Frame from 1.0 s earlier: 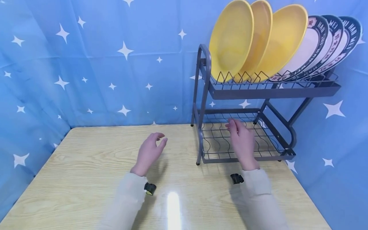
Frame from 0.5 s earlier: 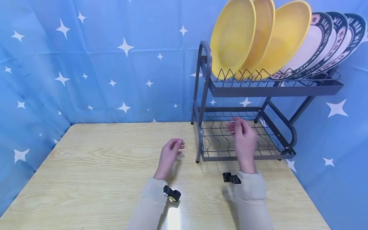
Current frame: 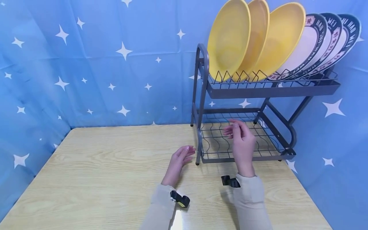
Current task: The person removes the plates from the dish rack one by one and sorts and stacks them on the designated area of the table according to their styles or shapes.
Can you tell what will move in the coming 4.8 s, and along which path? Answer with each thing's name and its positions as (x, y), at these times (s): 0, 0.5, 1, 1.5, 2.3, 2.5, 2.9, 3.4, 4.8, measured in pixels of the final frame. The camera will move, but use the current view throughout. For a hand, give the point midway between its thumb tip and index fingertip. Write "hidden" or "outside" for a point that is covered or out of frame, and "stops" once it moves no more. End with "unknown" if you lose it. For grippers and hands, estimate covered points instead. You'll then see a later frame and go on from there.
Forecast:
left hand: (194, 148) (201, 150) (205, 155) stops
right hand: (237, 122) (241, 120) (245, 111) (259, 85) (259, 57) (259, 54) (255, 49) (251, 45) (255, 45)

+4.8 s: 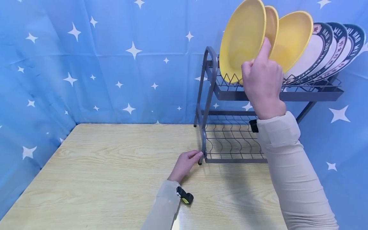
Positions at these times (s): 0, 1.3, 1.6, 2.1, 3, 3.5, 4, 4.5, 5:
yellow plate: (243, 40) (277, 32) (285, 31) (259, 60) (227, 96) (210, 106) (193, 111) (187, 113) (183, 114)
left hand: (207, 154) (182, 135) (173, 134) (159, 127) (161, 127) (163, 126) (164, 126) (162, 126) (159, 128)
right hand: (264, 50) (304, 49) (309, 58) unknown

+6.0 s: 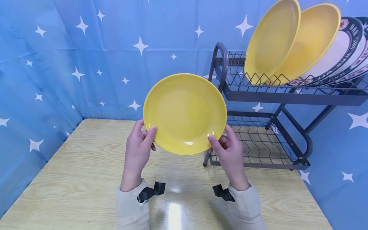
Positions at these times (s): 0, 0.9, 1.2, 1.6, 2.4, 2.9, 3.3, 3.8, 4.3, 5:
yellow plate: (185, 114) (157, 108) (153, 111) (151, 117) (143, 116) (137, 120) (135, 124) (133, 131) (128, 133) (113, 135)
left hand: (159, 124) (137, 122) (133, 124) (130, 125) (122, 126) (118, 129) (118, 134) (119, 142) (115, 145) (107, 147)
right hand: (218, 130) (223, 126) (232, 122) (249, 109) (279, 70) (276, 57) (290, 53) (296, 48) (289, 51) (291, 50)

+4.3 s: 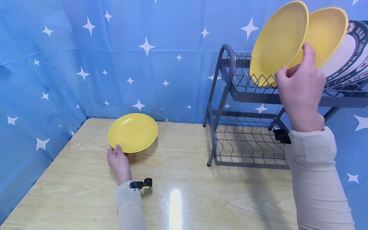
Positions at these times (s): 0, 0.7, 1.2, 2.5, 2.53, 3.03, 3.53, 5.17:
yellow plate: (133, 133) (119, 135) (119, 138) (119, 141) stops
yellow plate: (279, 44) (279, 44) (279, 44) (281, 42) (280, 43) (280, 42) (286, 39) hidden
left hand: (120, 145) (112, 147) (113, 148) (114, 152) (114, 153) (114, 155) (102, 150) (131, 135)
right hand: (297, 53) (298, 52) (301, 52) (300, 52) (300, 52) (302, 50) (311, 49) unknown

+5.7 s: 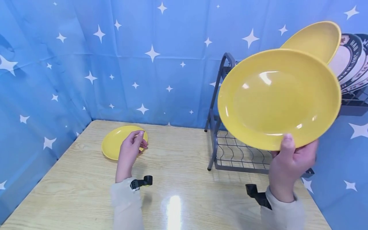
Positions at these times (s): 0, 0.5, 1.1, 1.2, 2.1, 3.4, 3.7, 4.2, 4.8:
yellow plate: hidden hidden (237, 115) (234, 116) (214, 124) (197, 131) (195, 131) (192, 132) (190, 132)
left hand: (147, 132) (157, 132) (163, 129) (165, 129) (177, 129) (173, 135) (170, 132) (169, 132) (166, 131)

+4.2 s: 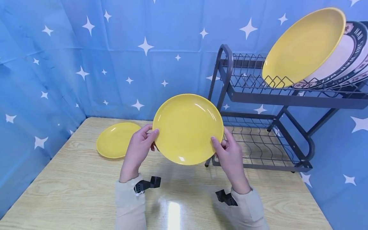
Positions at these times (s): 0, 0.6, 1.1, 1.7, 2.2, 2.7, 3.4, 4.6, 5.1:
yellow plate: (188, 129) (186, 130) (176, 126) (162, 120) (150, 118) (142, 119) (131, 125) (117, 135) (119, 137)
left hand: (164, 130) (161, 129) (152, 127) (142, 127) (132, 129) (127, 132) (122, 142) (111, 148) (110, 148)
right hand: (220, 131) (220, 132) (232, 129) (253, 126) (276, 111) (309, 82) (313, 65) (329, 51) (326, 54)

